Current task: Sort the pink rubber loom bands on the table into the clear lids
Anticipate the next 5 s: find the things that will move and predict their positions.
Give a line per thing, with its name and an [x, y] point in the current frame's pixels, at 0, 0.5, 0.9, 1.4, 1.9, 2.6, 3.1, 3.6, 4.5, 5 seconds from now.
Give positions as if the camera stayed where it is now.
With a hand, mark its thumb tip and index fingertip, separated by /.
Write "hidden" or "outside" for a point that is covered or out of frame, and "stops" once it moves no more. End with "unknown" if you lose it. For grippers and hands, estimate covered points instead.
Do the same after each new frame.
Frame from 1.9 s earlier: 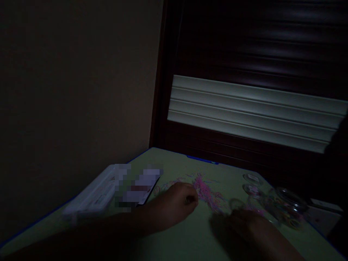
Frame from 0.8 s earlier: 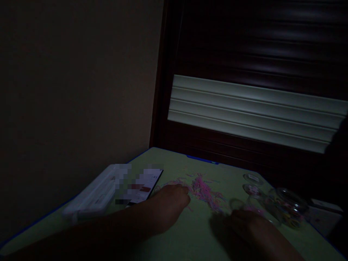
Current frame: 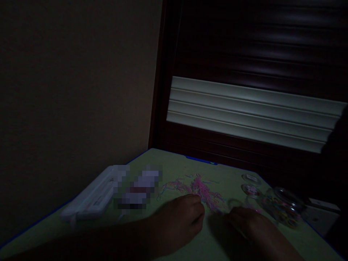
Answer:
pink rubber loom band: [203, 211] [212, 217] [215, 218] [217, 218] [218, 216] [236, 198] [259, 196] [257, 197] hidden hidden
left hand: [201, 217]/[201, 224] [207, 223]/[209, 228] [207, 226]/[209, 231] [208, 227]/[210, 232] [209, 227]/[210, 232] [206, 226]/[209, 230] [206, 226]/[210, 231] [205, 227]/[208, 232] [208, 227]/[210, 233] [203, 223]/[205, 227]
right hand: [236, 227]/[227, 233] [234, 222]/[225, 225] [229, 226]/[222, 229] [232, 228]/[223, 230] [237, 232]/[226, 235] [248, 210]/[236, 203] [273, 211]/[259, 205] [272, 212]/[257, 204] [237, 219]/[227, 223] [238, 231]/[228, 237]

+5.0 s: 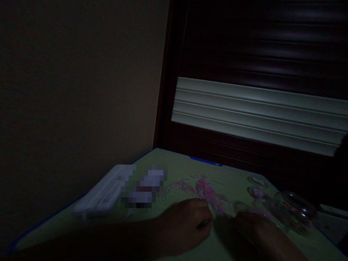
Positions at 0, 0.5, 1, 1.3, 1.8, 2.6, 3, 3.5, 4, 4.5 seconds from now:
pink rubber loom band: hidden hidden hidden hidden hidden hidden hidden [201, 193] [202, 195] [214, 218]
left hand: [208, 225]/[211, 229] [188, 192]/[190, 199] [183, 191]/[187, 197] [186, 197]/[193, 200] [187, 197]/[193, 200] [191, 200]/[194, 203] [191, 201]/[193, 204] [193, 201]/[196, 203] [192, 202]/[198, 206] [209, 226]/[214, 230]
right hand: [245, 235]/[234, 241] [238, 229]/[232, 236] [239, 233]/[233, 241] [236, 231]/[231, 237] [236, 231]/[233, 239] [239, 233]/[231, 239] [237, 233]/[232, 240] [237, 232]/[232, 241] [239, 230]/[231, 236] [240, 230]/[231, 235]

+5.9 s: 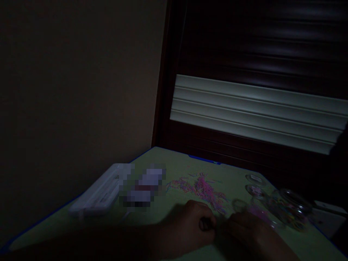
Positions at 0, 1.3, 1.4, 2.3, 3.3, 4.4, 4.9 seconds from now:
pink rubber loom band: [219, 225] [261, 197] [261, 197] [259, 197] hidden hidden hidden
left hand: [212, 235]/[215, 234] [213, 232]/[214, 234] [213, 233]/[214, 235] [213, 232]/[215, 234] [188, 190]/[188, 197] [181, 188]/[185, 194] [188, 190]/[190, 197]
right hand: [235, 236]/[226, 240] [273, 213]/[259, 198] [275, 213]/[259, 200] [273, 212]/[257, 194] [235, 229]/[232, 237] [237, 231]/[231, 237] [235, 230]/[230, 235]

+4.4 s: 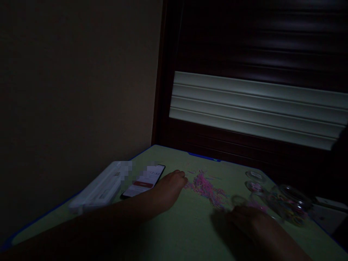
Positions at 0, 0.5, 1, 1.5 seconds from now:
pink rubber loom band: hidden [191, 183] [209, 209] [215, 215]
left hand: [181, 185]/[185, 191] [187, 187]/[189, 194] [206, 215]/[209, 219] [209, 222]/[213, 224]
right hand: [236, 226]/[229, 232] [234, 225]/[229, 230] [238, 223]/[228, 225] [231, 226]/[228, 232]

